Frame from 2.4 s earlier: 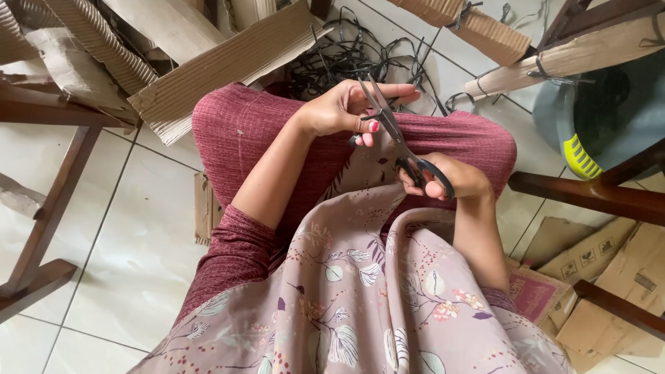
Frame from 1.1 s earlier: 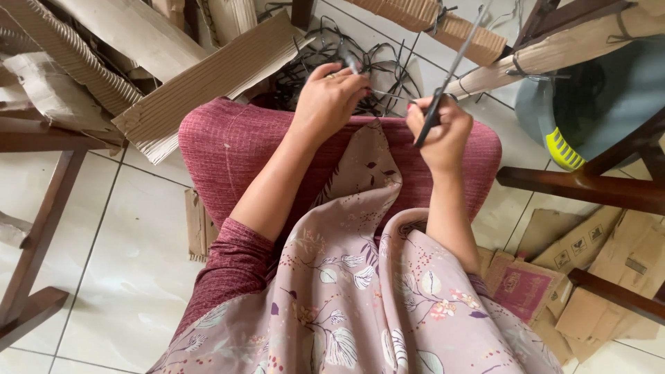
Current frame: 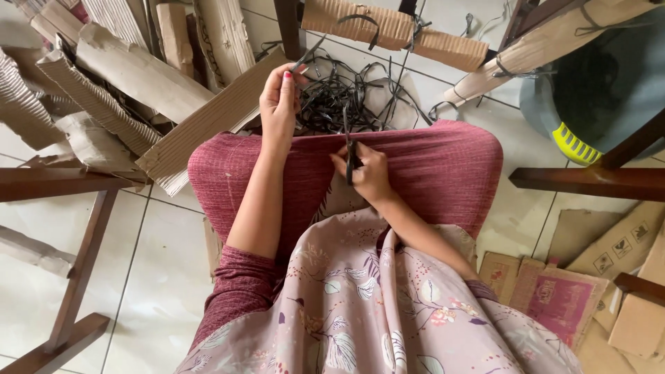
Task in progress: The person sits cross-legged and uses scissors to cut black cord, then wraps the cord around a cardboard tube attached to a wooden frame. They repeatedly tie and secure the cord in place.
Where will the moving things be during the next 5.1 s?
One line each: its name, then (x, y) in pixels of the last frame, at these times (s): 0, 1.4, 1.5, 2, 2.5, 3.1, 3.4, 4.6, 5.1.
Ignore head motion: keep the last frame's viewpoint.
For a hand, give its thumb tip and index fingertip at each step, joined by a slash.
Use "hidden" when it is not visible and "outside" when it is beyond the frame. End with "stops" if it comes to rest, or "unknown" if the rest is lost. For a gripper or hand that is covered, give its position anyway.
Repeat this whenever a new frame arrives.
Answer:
black-handled scissors: (348, 148) (378, 162) (379, 161) (374, 153) (375, 159) (383, 159) (374, 156) (393, 126) hidden
piece of black cord: (306, 57) (314, 116) (314, 113) (301, 126) (323, 165) (341, 147) (344, 161) (309, 87) (340, 94)
left hand: (289, 76)/(301, 67) (254, 71)/(325, 64) (259, 72)/(327, 67) (318, 92)/(357, 91) (337, 143)/(356, 86) (306, 105)/(348, 74) (302, 117)/(362, 83) (322, 111)/(330, 59) (341, 117)/(357, 121)
right hand: (331, 159)/(337, 157) (388, 177)/(387, 183) (392, 176)/(389, 182) (386, 181)/(389, 184) (384, 187)/(390, 188) (398, 193)/(399, 196) (390, 186)/(388, 186) (386, 141)/(383, 141) (373, 88)/(352, 101)

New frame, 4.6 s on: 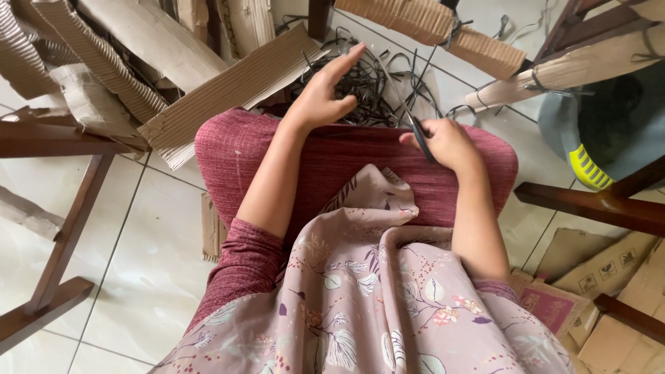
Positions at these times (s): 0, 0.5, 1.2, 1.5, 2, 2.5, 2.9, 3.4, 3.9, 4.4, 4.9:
black-handled scissors: (415, 125) hidden hidden hidden hidden hidden hidden hidden (322, 104) stops
piece of black cord: (338, 73) (369, 85) (370, 28) (364, 36) (356, 29) (360, 24) (358, 21) (358, 22) (359, 14) (369, 4) (373, 10)
left hand: (347, 100)/(365, 45) (368, 109)/(384, 117) (347, 101)/(368, 100) (361, 84)/(364, 87) (335, 68)/(341, 64) (358, 58)/(343, 29) (338, 65)/(348, 78) (333, 67)/(345, 60) (344, 47)/(342, 55) (334, 16)/outside (369, 14)/(369, 7)
right hand: (406, 140)/(402, 139) (404, 83)/(377, 93) outside outside (346, 12)/(366, 14) (344, 11)/(378, 18) outside/(378, 3) (357, 36)/(351, 34) (370, 19)/(367, 15) (371, 28)/(364, 23) (378, 14)/(379, 10)

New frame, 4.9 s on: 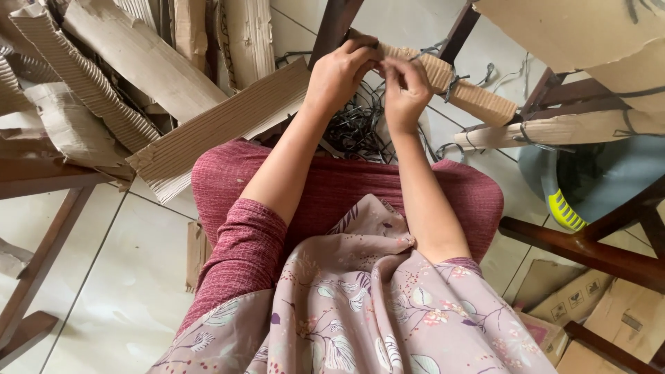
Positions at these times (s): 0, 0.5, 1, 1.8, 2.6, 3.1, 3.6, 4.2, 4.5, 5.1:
piece of black cord: (379, 58) (377, 48) (375, 52) (380, 55) (373, 56) (389, 63) (391, 45) (391, 46) (385, 45) (380, 47)
left hand: (374, 60)/(375, 53) (362, 56)/(365, 55) (369, 56)/(368, 54) (380, 31)/(383, 34) (369, 49)/(370, 50) (380, 55)/(385, 54) (383, 52)/(374, 63) (370, 54)/(387, 31) (370, 54)/(383, 32) (371, 51)/(380, 6)
right hand: (385, 63)/(386, 60) (376, 61)/(374, 53) (372, 63)/(368, 59) (375, 92)/(368, 88) (363, 95)/(357, 108) (394, 92)/(385, 101) (407, 26)/(407, 13) (390, 57)/(388, 58) (386, 59)/(382, 53) (378, 61)/(376, 57)

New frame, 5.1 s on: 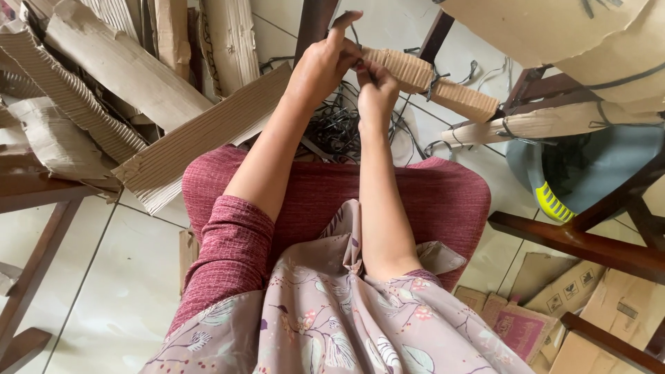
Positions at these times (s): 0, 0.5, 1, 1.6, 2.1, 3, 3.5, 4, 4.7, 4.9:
black-handled scissors: hidden hidden hidden hidden hidden (325, 151) (370, 142) (352, 137) (324, 141) (316, 142)
piece of black cord: (359, 52) (361, 55) (356, 63) (367, 67) stops
piece of black cord: hidden hidden hidden (338, 138) (351, 124) (344, 98) (325, 103) (328, 104) (394, 128) (429, 131)
left hand: (351, 56)/(356, 12) (351, 52)/(364, 21) (351, 40)/(346, 50) (317, 157)/(314, 145) (343, 129)/(351, 113) (324, 83)/(336, 85) (316, 87)/(324, 86) (325, 96)/(336, 97) (384, 131)/(389, 140) (431, 141)/(422, 149)
right hand: (359, 66)/(356, 61) (362, 68)/(360, 64) (349, 90)/(350, 87) (347, 135)/(353, 134) (359, 122)/(360, 122) (345, 175)/(351, 167) (386, 167)/(397, 143) (360, 149)/(376, 151) (403, 137)/(390, 121) (437, 124)/(434, 125)

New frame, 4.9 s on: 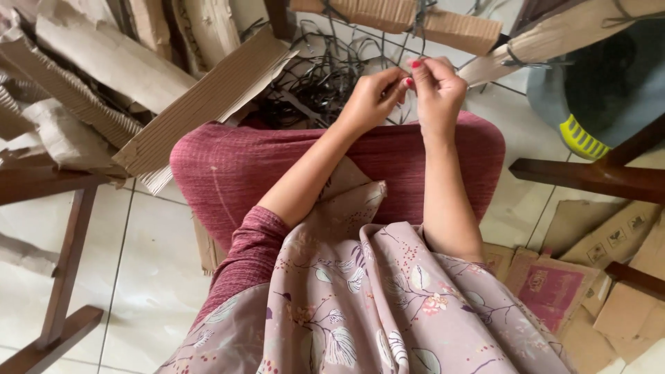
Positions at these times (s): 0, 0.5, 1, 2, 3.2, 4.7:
piece of black cord: (405, 73) (447, 64) (447, 73) (458, 65) (481, 48) (471, 54)
left hand: (409, 84)/(402, 95) (431, 92)/(440, 93) (440, 87)/(440, 85) (456, 79)/(459, 86) (494, 45)/(490, 63) (456, 63)/(503, 9)
right hand: (412, 62)/(410, 65) (467, 17)/(478, 18) (444, 46)/(467, 15) (436, 48)/(460, 47) (475, 74)/(472, 65) (468, 62)/(458, 74)

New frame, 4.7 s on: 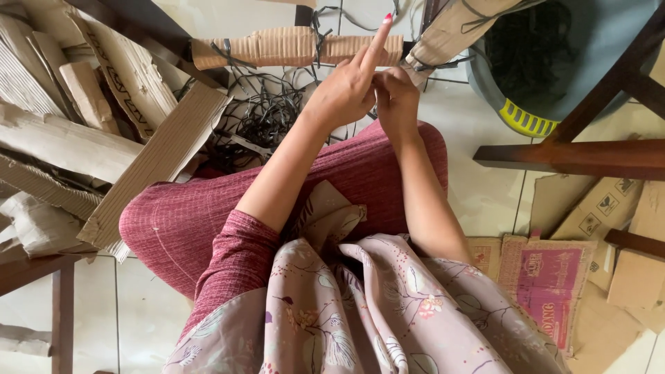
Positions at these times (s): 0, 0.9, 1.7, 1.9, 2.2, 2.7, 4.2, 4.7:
piece of black cord: (376, 71) (383, 64) (372, 61) (373, 65) (376, 65) (385, 63) (374, 55) (376, 53)
left hand: (368, 80)/(385, 27) (369, 42)/(375, 49) (368, 16)/(368, 31) (377, 43)/(367, 55) (371, 43)/(375, 50) (382, 70)/(383, 64) (363, 61)/(375, 8) (363, 55)/(374, 12)
right hand: (377, 78)/(372, 90) (395, 85)/(389, 81) (373, 96)/(368, 105) (373, 97)/(367, 104) (378, 103)/(369, 105) (409, 57)/(398, 60) (381, 65)/(377, 57) (379, 67)/(373, 63)

